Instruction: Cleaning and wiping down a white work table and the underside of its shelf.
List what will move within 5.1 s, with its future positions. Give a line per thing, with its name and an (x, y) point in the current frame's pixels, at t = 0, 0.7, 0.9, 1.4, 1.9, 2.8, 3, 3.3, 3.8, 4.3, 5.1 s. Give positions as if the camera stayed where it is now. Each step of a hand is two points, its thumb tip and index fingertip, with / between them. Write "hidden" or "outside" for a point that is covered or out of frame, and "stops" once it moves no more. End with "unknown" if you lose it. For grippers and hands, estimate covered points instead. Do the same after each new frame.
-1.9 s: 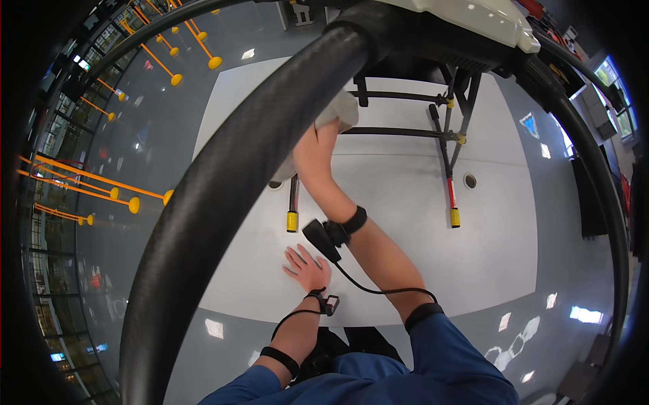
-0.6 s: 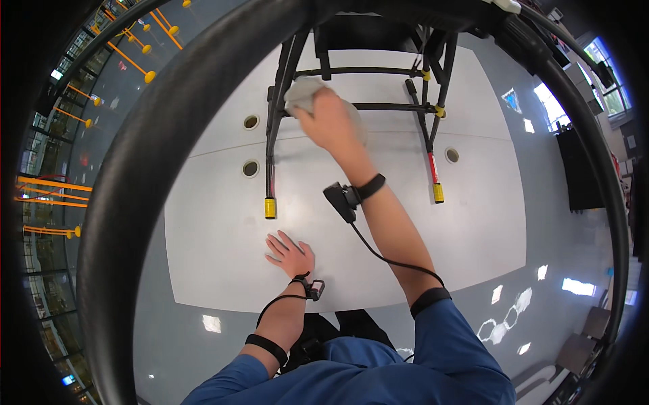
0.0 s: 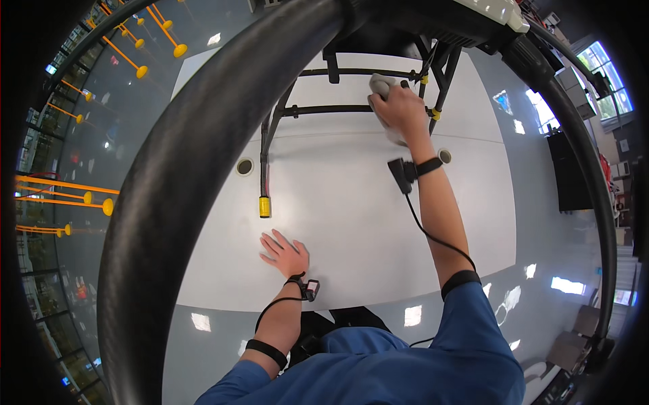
grey cleaning cloth: (382, 89) (378, 91) (390, 91) (346, 121) (357, 128) (412, 109) (429, 87) (381, 94) (380, 81) (385, 178) (386, 189)
right hand: (376, 97)/(390, 100) (355, 99)/(368, 102) (381, 99)/(394, 102) (305, 97)/(317, 105) (341, 71)/(341, 66) (388, 84)/(384, 75) (384, 88)/(383, 76) (333, 88)/(328, 78) (396, 89)/(388, 72) (389, 201)/(378, 179) (376, 210)/(393, 186)

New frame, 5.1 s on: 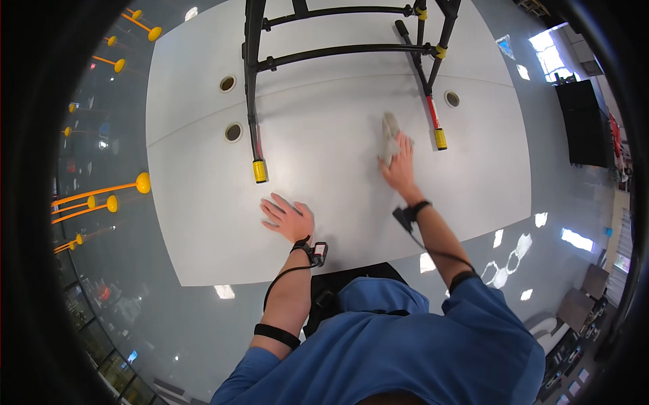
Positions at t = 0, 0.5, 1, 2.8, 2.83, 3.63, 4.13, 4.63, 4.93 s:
grey cleaning cloth: (389, 136) (333, 168) (451, 216) (380, 212) (375, 212) (440, 162) (377, 172) (481, 177) (423, 229)
left hand: (296, 204)/(271, 195) (295, 204)/(270, 195) (295, 203)/(270, 194) (316, 204)/(292, 198) (326, 207)/(302, 200) (346, 221)/(325, 212) stops
right hand: (380, 158)/(397, 132) (343, 194)/(341, 164) (440, 231)/(454, 213) (383, 230)/(394, 205) (376, 231)/(386, 205) (434, 174)/(444, 154) (393, 186)/(383, 168) (474, 191)/(484, 178) (430, 241)/(430, 223)

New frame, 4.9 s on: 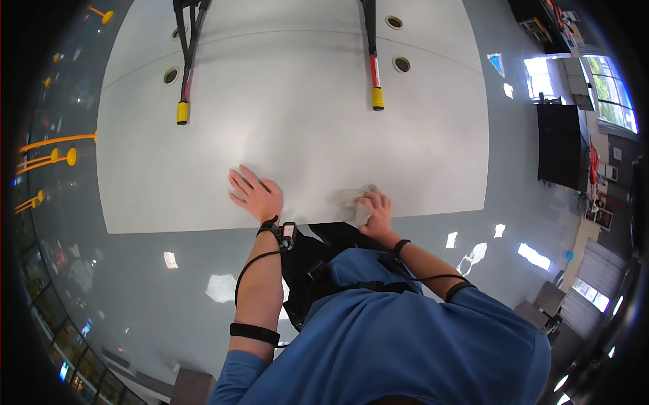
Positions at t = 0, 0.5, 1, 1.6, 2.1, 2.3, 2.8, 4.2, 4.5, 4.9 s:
grey cleaning cloth: (354, 201) (362, 201) (450, 154) (429, 171) (420, 172) (417, 171) (417, 156) hidden hidden (429, 173)
yellow-topped stool: hidden hidden hidden hidden hidden hidden (371, 196) (380, 145) (368, 128) (367, 147)
left hand: (262, 180)/(240, 166) (257, 178)/(237, 165) (261, 173)/(241, 163) (415, 181)/(400, 162) (406, 178)/(392, 160) (404, 176)/(391, 159) (409, 189)/(399, 176) (352, 164)/(367, 150) (355, 148)/(376, 138) (351, 174)/(371, 162)
right hand: (360, 217)/(362, 196) (377, 216)/(370, 199) (446, 165)/(453, 154) (423, 182)/(431, 170) (412, 180)/(426, 172) (409, 179)/(424, 169) (414, 168)/(426, 154) (431, 175)/(439, 163) (429, 164)/(440, 152) (427, 178)/(442, 170)

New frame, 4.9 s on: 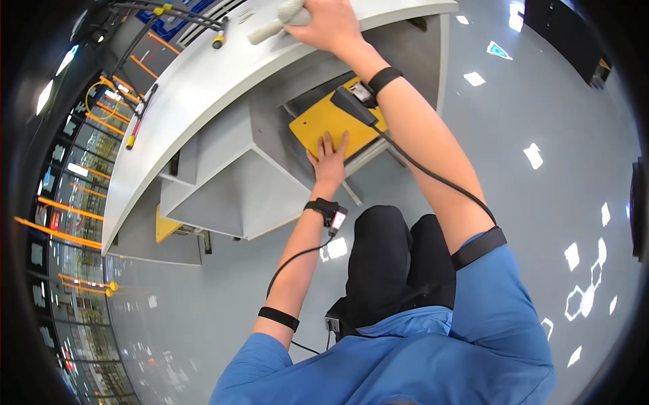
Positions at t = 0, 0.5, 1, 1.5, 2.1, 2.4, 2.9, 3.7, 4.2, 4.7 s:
grey cleaning cloth: (283, 20) (330, 63) (367, 131) (387, 148) (400, 152) (406, 147) (324, 157) (332, 153) (349, 168) (353, 144)
yellow-topped stool: (337, 126) (344, 150) (359, 151) (350, 183) (354, 183) (357, 186) (379, 170) stops
left hand: (335, 164)/(344, 133) (350, 189)/(347, 161) (339, 156)/(322, 143) (340, 186)/(324, 166) (336, 184)/(323, 165) (343, 187)/(331, 166) (337, 187)/(320, 171) (350, 173)/(335, 151) (357, 177)/(356, 156) (363, 135)/(350, 125)
right hand: (289, 26)/(300, 8) (340, 89)/(335, 65) (371, 152)/(369, 131) (398, 165)/(390, 145) (407, 171)/(404, 153) (411, 165)/(409, 147) (322, 177)/(322, 153) (332, 172)/(336, 146) (412, 147)/(413, 130) (410, 147)/(412, 130)

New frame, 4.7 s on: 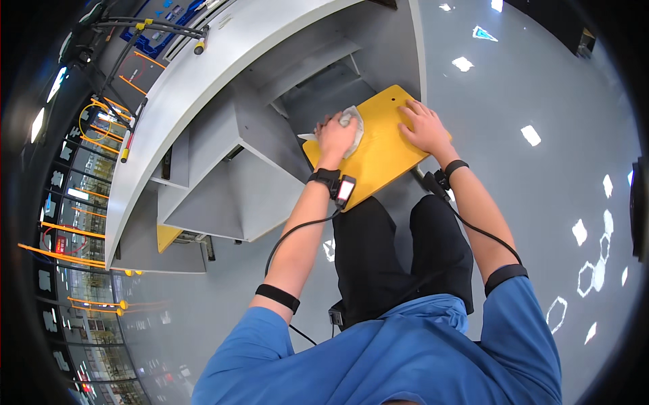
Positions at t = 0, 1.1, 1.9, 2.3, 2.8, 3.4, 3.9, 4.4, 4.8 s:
grey cleaning cloth: (345, 130) (316, 136) (311, 112) (319, 124) (379, 159) (389, 178) (356, 143) (430, 133) (441, 179)
yellow-topped stool: (376, 145) (376, 145) (376, 145) (376, 145) (357, 143) (371, 169) (376, 167) (377, 172) (374, 175)
left hand: (353, 118)/(340, 111) (331, 138)/(312, 127) (314, 105)/(298, 112) (339, 124)/(318, 117) (387, 161)/(384, 139) (357, 168)/(344, 147) (354, 170)/(344, 153) stops
right hand: (403, 124)/(403, 107) (379, 132)/(387, 111) (378, 138)/(387, 111) (379, 127)/(384, 107) (384, 152)/(387, 135) (391, 182)/(399, 161) (348, 133)/(347, 120) (431, 120)/(433, 114) (449, 178)/(457, 166)

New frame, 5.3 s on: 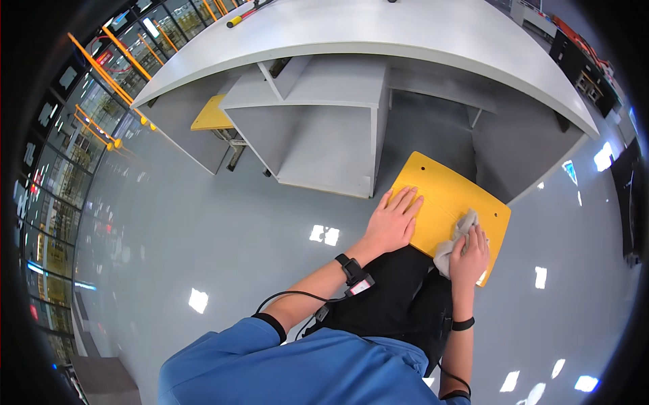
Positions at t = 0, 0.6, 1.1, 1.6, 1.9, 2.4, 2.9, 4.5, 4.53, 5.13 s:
grey cleaning cloth: (456, 244) (449, 179) (442, 139) (415, 134) (377, 119) (368, 126) (369, 134) (366, 102) (372, 100) (370, 112)
yellow-topped stool: (447, 215) (455, 161) (445, 122) (444, 123) stops
left hand: (413, 219)/(420, 196) (394, 155)/(402, 145) (334, 118)/(338, 94) (334, 114)/(339, 93) (334, 113)/(338, 93) (336, 111)/(336, 97) (337, 115)/(330, 98) (332, 120)/(324, 103) (333, 121)/(325, 104) (341, 118)/(332, 99)
right hand: (466, 239)/(476, 228) (445, 195)/(445, 169) (439, 134)/(443, 126) (415, 120)/(419, 115) (380, 105)/(381, 100) (375, 115)/(374, 110) (375, 121)/(369, 119) (363, 78)/(365, 73) (364, 76)/(367, 71) (360, 99)/(355, 87)

